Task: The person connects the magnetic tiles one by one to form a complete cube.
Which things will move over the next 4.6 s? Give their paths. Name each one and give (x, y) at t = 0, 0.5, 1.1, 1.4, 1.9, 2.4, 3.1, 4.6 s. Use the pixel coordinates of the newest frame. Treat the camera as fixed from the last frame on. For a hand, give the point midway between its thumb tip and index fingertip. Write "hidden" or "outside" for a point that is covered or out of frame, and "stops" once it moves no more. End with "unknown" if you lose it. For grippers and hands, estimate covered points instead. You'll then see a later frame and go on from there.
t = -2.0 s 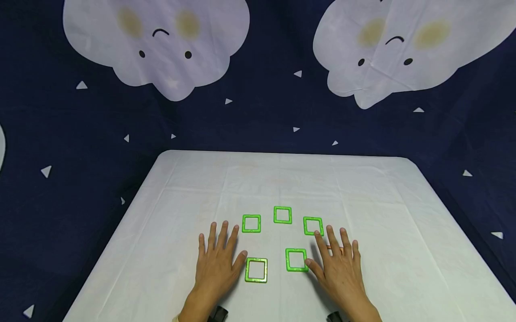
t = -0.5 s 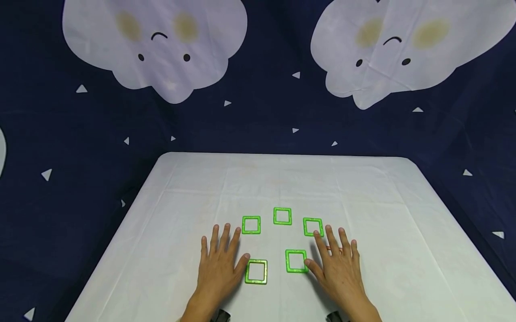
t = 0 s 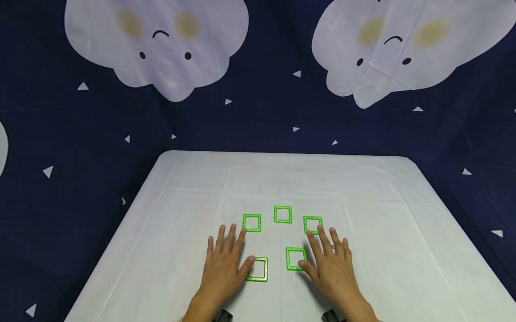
left hand: (250, 244) (257, 253) (261, 266) (260, 267) (258, 265) (254, 266) (252, 267) (261, 267)

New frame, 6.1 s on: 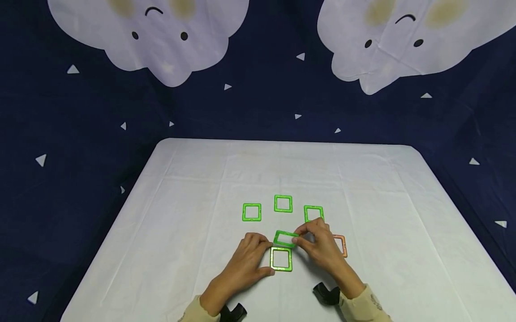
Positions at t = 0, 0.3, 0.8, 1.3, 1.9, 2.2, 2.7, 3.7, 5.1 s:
green square magnetic tile: (285, 240) (283, 240) (282, 241) (282, 242) (283, 241) (283, 241) (283, 242) (275, 241) (272, 243)
left hand: (275, 259) (273, 259) (272, 258) (270, 249) (279, 237) (280, 237) (278, 237) (270, 242) (267, 246)
right hand: (295, 239) (292, 240) (290, 240) (290, 241) (291, 241) (291, 241) (295, 239) (320, 211) (324, 210)

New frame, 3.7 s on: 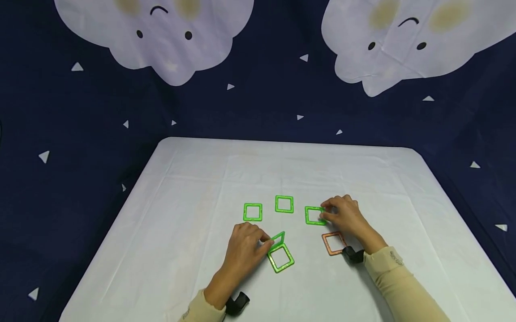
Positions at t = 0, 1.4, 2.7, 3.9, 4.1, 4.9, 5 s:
green square magnetic tile: (316, 216) (318, 216) (312, 228) (295, 246) stops
right hand: (322, 212) (326, 211) (323, 228) (304, 250) (302, 251) stops

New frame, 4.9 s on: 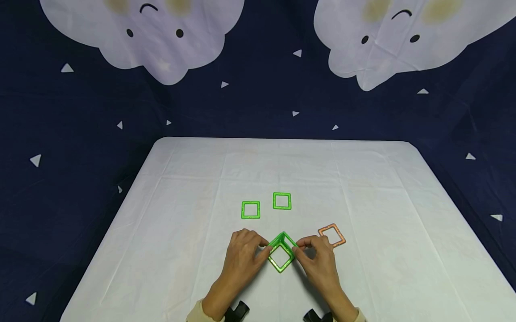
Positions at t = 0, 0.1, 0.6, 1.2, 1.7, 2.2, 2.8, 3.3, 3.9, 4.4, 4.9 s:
green square magnetic tile: (276, 243) (276, 243) (275, 243) (275, 247) (275, 248) (273, 250) (272, 255) stops
green square magnetic tile: (290, 244) (290, 244) (290, 244) (288, 241) (287, 238) (284, 237) (280, 238) (279, 238) stops
left hand: (271, 247) (270, 247) (270, 247) (272, 236) (278, 232) (278, 235) (275, 238) (273, 241) (272, 243) stops
right hand: (296, 248) (296, 248) (296, 248) (297, 243) (296, 236) (292, 234) (298, 208) (292, 198) stops

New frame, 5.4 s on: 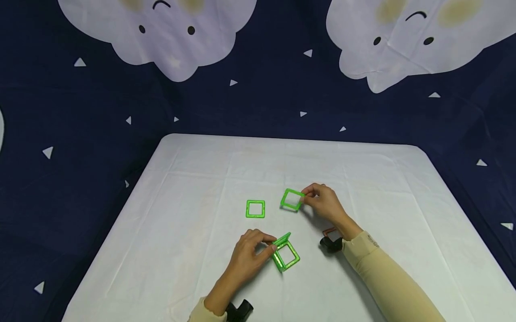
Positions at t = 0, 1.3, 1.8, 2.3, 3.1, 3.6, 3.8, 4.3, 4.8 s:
green square magnetic tile: (277, 259) (278, 260) (279, 260) (279, 260) (280, 260) (283, 261) (285, 261) stops
green square magnetic tile: (293, 200) (301, 238) (299, 246) (298, 245) (296, 242) (294, 239) (292, 238) (287, 236) (286, 237)
right hand: (302, 197) (310, 245) (306, 253) (305, 252) (304, 249) (302, 243) (300, 240) (296, 235) (299, 226)

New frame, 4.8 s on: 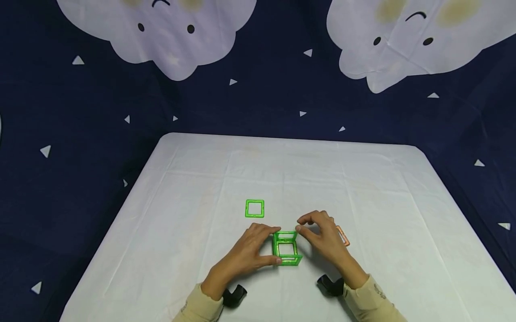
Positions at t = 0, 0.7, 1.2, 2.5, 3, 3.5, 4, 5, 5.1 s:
green square magnetic tile: (255, 208) (255, 208) (255, 208) (254, 208) (257, 206) (271, 199) (293, 204) (308, 245) (307, 245)
right hand: (298, 226) (279, 193) (265, 197) (260, 205) (262, 202) (281, 199) (303, 209) (316, 254) (316, 254)

